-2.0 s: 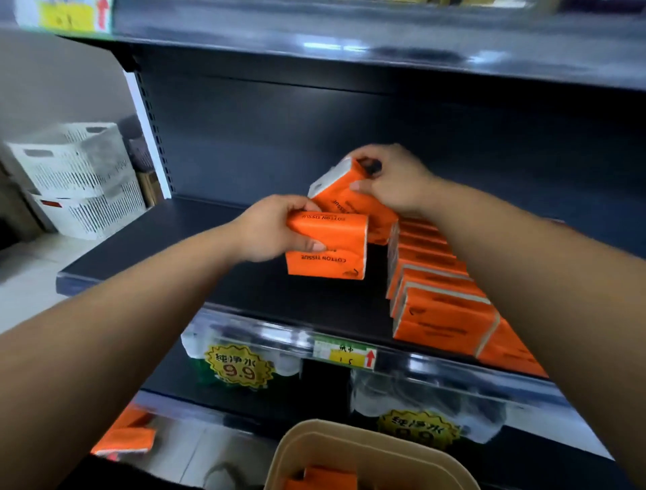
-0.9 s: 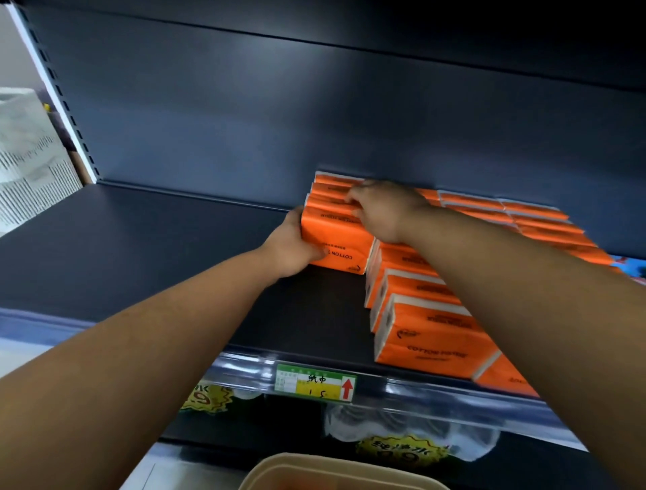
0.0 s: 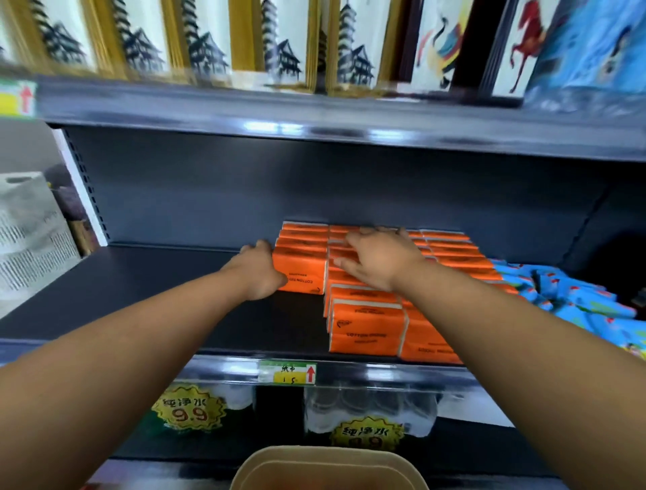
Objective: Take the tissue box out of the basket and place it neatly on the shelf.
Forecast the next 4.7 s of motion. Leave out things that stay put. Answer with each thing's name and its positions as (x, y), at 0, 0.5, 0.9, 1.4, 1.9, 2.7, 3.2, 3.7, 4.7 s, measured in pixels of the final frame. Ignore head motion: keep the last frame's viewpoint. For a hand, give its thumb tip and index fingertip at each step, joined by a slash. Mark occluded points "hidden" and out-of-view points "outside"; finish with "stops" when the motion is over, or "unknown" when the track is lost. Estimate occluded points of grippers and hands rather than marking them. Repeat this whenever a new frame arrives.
orange tissue pack: hidden hidden hidden outside outside outside outside outside (256, 424)
orange tissue pack: hidden hidden hidden outside outside outside outside outside (316, 448)
left hand: (284, 278)/(271, 251) (352, 339)/(347, 299) (333, 396)/(333, 362) outside/(303, 463) outside outside outside outside (255, 440)/(269, 377)
right hand: (334, 256)/(344, 237) (357, 306)/(357, 278) (375, 362)/(367, 336) (353, 486)/(348, 458) outside outside outside outside (314, 449)/(314, 398)

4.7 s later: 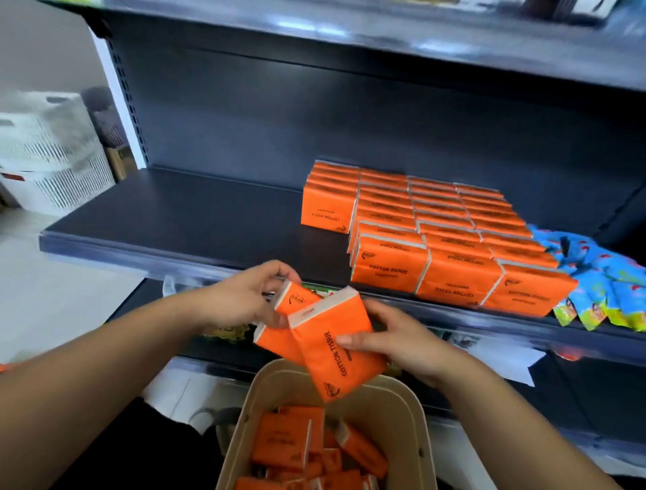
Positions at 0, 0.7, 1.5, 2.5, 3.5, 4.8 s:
orange tissue pack: (286, 321) (297, 187) (326, 204) stops
orange tissue pack: (337, 343) (293, 225) (302, 244) (319, 228) (322, 219) (322, 219)
left hand: (283, 334)/(297, 290) (276, 201)/(273, 175) (307, 209)/(301, 198) (292, 217)/(285, 191) (353, 378)/(347, 343) outside/(279, 488)
right hand: (335, 345)/(336, 311) (298, 232)/(301, 206) (317, 233)/(301, 203) (333, 221)/(337, 186) (401, 351)/(411, 323) outside

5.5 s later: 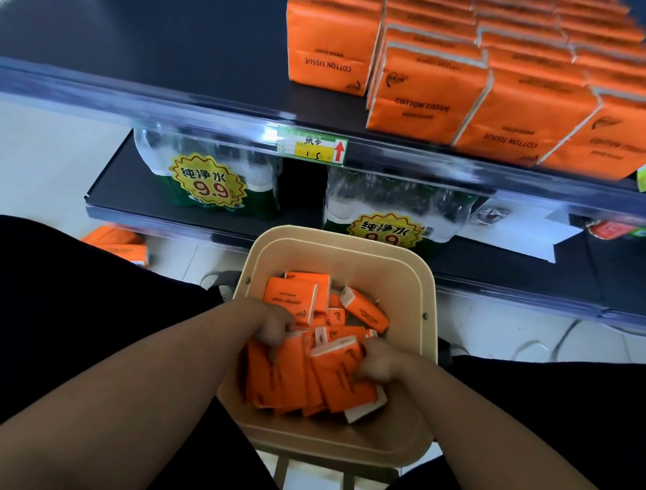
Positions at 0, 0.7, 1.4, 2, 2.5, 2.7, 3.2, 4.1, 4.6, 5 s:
orange tissue pack: (281, 370) (338, 260) (283, 31) (295, 40) (317, 22) (317, 22) (317, 22) (317, 22) hidden hidden
orange tissue pack: (343, 374) (385, 235) (428, 23) (344, 28) (294, 57) (310, 74) (325, 78) (333, 81) stops
orange tissue pack: (341, 334) (341, 334) (341, 334) (341, 334) (341, 334) (341, 334) (341, 334) (341, 334) (335, 350) (333, 361)
left hand: (276, 358)/(290, 331) (317, 258)/(327, 230) (265, 53)/(260, 22) (302, 60)/(289, 46) outside/(311, 25) (277, 6)/(304, 29) (296, 3)/(305, 30) (327, 252)/(339, 221) (294, 319)/(303, 284) (292, 306)/(297, 272)
right hand: (350, 379)/(344, 357) (388, 251)/(385, 220) (442, 59)/(455, 1) (370, 50)/outside (320, 57)/(308, 24) (341, 61)/(315, 26) (349, 72)/outside (365, 230)/(351, 210) (344, 359)/(338, 328) (343, 348)/(339, 314)

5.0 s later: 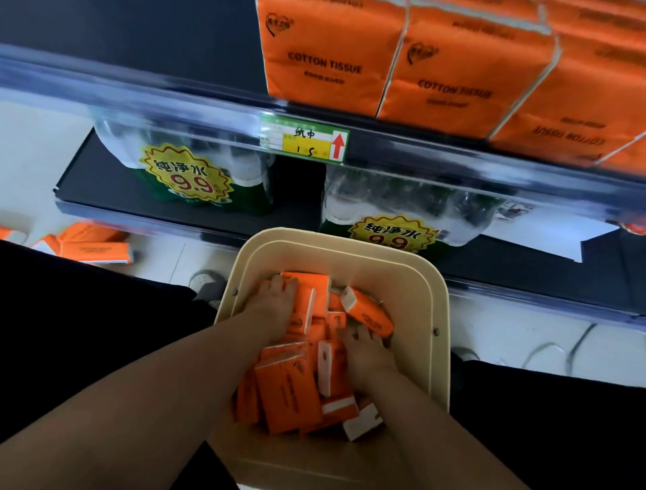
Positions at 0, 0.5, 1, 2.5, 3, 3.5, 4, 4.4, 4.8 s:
orange tissue pack: (294, 309) (292, 322) (309, 291) outside outside stops
orange tissue pack: (333, 368) (342, 371) (322, 326) outside outside outside outside outside outside
left hand: (287, 314)/(293, 275) (282, 305)/(287, 283) (294, 307)/(306, 280) outside outside outside outside outside outside
right hand: (344, 360)/(339, 321) (348, 382)/(349, 336) (333, 347)/(323, 325) outside outside outside outside outside outside

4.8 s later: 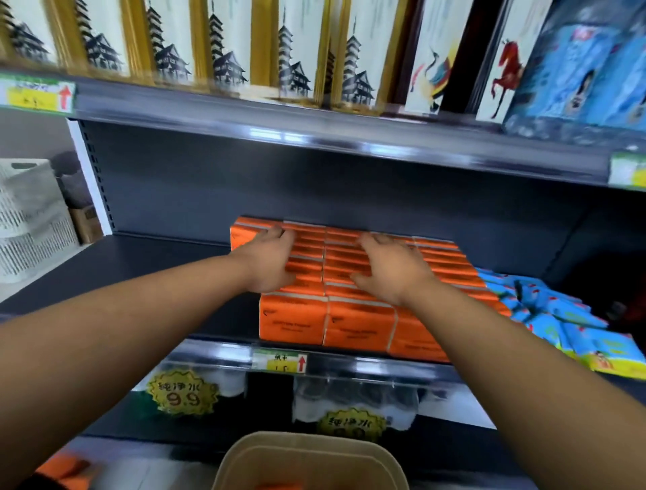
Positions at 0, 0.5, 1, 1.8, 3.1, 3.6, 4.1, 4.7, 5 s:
orange tissue pack: hidden hidden outside outside (274, 481) (242, 333) (184, 253) (217, 251) (236, 248)
orange tissue pack: outside outside outside outside outside (272, 373) (207, 289) (215, 276) (220, 278)
left hand: (293, 276)/(289, 238) (320, 341)/(321, 317) (297, 460)/(302, 424) outside (280, 475)/(286, 461) (248, 344)/(257, 315) (181, 281)/(190, 261) (198, 259)/(202, 255) (222, 255)/(222, 249)
right hand: (349, 275)/(357, 239) (380, 359)/(383, 323) (338, 462)/(339, 424) outside outside (270, 370)/(280, 347) (206, 288)/(213, 264) (213, 280)/(215, 257) (217, 281)/(221, 264)

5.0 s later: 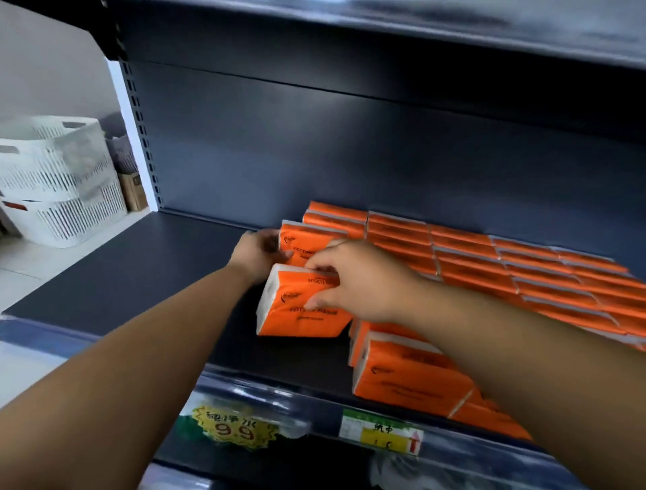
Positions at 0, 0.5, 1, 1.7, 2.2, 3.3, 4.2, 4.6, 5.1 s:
orange tissue pack: (308, 243) (313, 235) (318, 227) (318, 227) (318, 227) (318, 227) hidden hidden hidden
orange tissue pack: (304, 302) (302, 252) (322, 266) (345, 299) (345, 299) (345, 299) hidden hidden hidden
left hand: (291, 254)/(291, 244) (266, 214)/(286, 229) (298, 290)/(316, 253) (398, 279)/(390, 241) (506, 437)/(487, 378) outside outside outside outside
right hand: (299, 306)/(302, 277) (296, 252)/(306, 225) (337, 255)/(327, 223) (476, 296)/(478, 249) outside/(630, 377) outside outside outside outside

